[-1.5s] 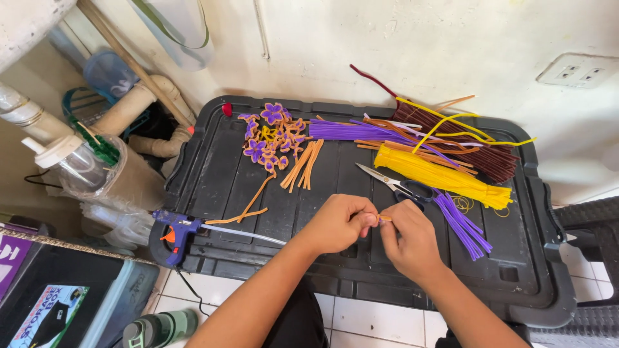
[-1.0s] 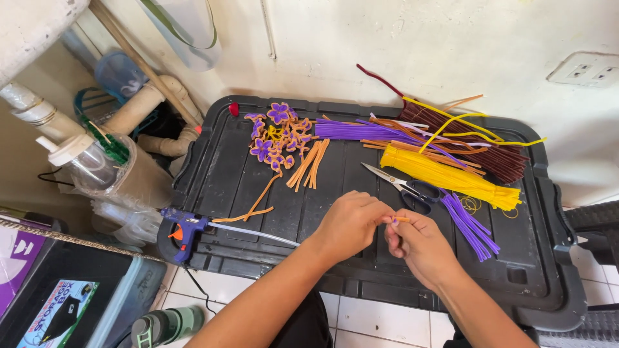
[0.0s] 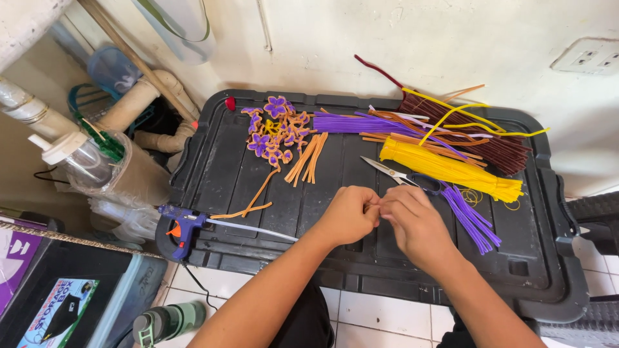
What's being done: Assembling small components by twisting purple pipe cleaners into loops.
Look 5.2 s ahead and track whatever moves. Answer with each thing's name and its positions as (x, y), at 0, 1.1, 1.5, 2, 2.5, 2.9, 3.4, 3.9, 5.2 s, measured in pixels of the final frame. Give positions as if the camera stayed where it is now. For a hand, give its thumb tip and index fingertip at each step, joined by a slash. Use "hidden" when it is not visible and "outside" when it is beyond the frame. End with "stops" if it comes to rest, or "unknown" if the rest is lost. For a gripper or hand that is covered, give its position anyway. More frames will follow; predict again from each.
purple and orange pipe cleaner petal: (378, 205) (395, 207) (383, 209) (389, 213) (389, 202) (388, 208) (393, 193) (390, 195) (391, 202)
left hand: (378, 209)/(380, 215) (393, 204)/(391, 205) (379, 209)/(385, 219) (384, 217)/(387, 225) (383, 198)/(387, 212) (389, 206)/(391, 220) (383, 192)/(389, 206) (383, 192)/(383, 209) (382, 203)/(386, 208)
right hand: (381, 210)/(379, 213) (400, 204)/(397, 207) (386, 210)/(387, 214) (393, 211)/(391, 213) (393, 201)/(396, 204) (388, 208)/(390, 210) (421, 196)/(422, 196) (388, 202)/(387, 205) (394, 203)/(388, 205)

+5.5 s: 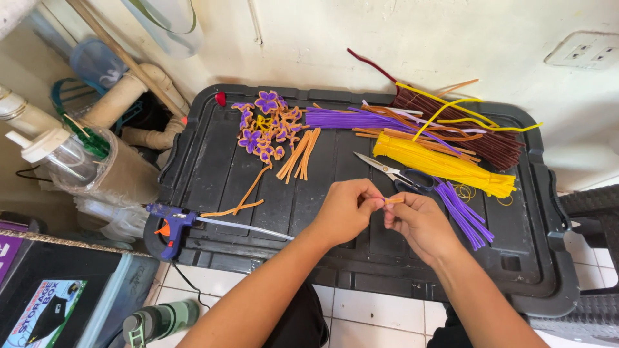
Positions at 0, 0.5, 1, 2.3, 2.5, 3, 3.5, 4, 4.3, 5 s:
purple and orange pipe cleaner petal: (388, 201) (390, 201) (379, 190) (369, 213) (374, 212) (370, 220) (377, 215) (382, 180) (373, 180) (371, 211)
left hand: (378, 199)/(381, 200) (382, 202)/(386, 200) (372, 194)/(378, 194) (364, 215)/(366, 218) (367, 213)/(368, 218) (361, 216)/(362, 223) (373, 212)/(365, 219) (384, 186)/(390, 190) (369, 184)/(374, 195) (370, 216)/(364, 223)
right hand: (386, 204)/(382, 208) (385, 207)/(384, 212) (385, 204)/(389, 197) (375, 214)/(371, 216) (381, 213)/(380, 211) (374, 220)/(372, 229) (378, 217)/(385, 231) (387, 191)/(375, 207) (399, 190)/(385, 196) (376, 205)/(370, 208)

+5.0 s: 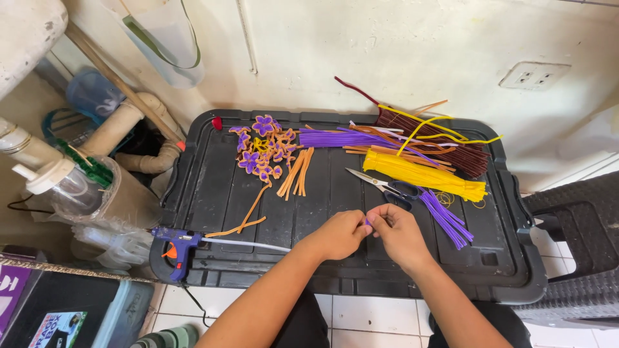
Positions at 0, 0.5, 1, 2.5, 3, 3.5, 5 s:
purple and orange pipe cleaner petal: (368, 221) (371, 209) (377, 208) (385, 210) (370, 198) (371, 194) (383, 199)
left hand: (367, 225)/(362, 233) (363, 222)/(363, 222) (369, 214)/(368, 219) (377, 208)/(380, 226) (365, 199)/(367, 210) (369, 195)/(370, 211) (380, 198)/(378, 203)
right hand: (371, 215)/(366, 219) (374, 197)/(367, 207) (384, 199)/(376, 207) (390, 212)/(385, 204) (370, 199)/(369, 197) (375, 193)/(377, 197) (390, 197)/(382, 209)

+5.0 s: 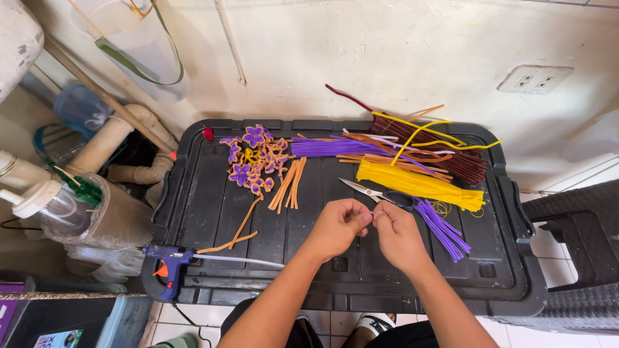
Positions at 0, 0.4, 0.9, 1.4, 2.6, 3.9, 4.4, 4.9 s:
purple and orange pipe cleaner petal: (373, 215) (367, 215) (367, 204) (364, 214) (369, 202) (371, 212) (368, 213) (368, 217)
left hand: (370, 214)/(369, 219) (373, 215)/(372, 218) (367, 202)/(370, 199) (365, 219)/(371, 224) (368, 211)/(369, 208) (369, 212)/(371, 215) (364, 212)/(368, 215) (366, 216)/(364, 237)
right hand: (380, 213)/(373, 225) (378, 218)/(376, 228) (368, 211)/(363, 211) (368, 215)/(362, 211) (378, 203)/(369, 204) (377, 202)/(372, 215) (371, 220)/(368, 201) (374, 215)/(377, 225)

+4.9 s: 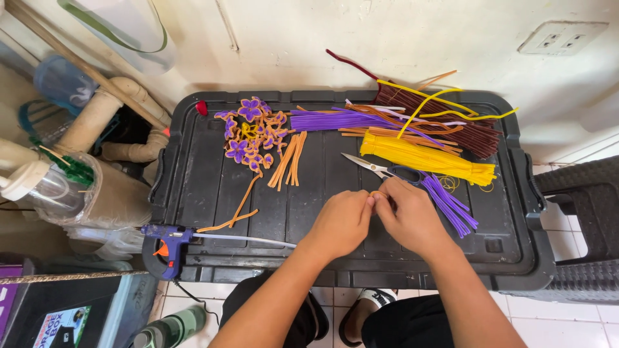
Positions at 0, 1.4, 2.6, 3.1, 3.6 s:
purple and orange pipe cleaner petal: (372, 195) (381, 193) (377, 185) (374, 189) (359, 175)
left hand: (371, 195)/(368, 217) (379, 202)/(379, 195) (370, 191)/(372, 189) (369, 195)/(376, 198) (358, 183)/(363, 185)
right hand: (379, 194)/(382, 204) (387, 185)/(379, 190) (379, 193)/(376, 179) (378, 188)/(379, 189) (385, 185)/(387, 174)

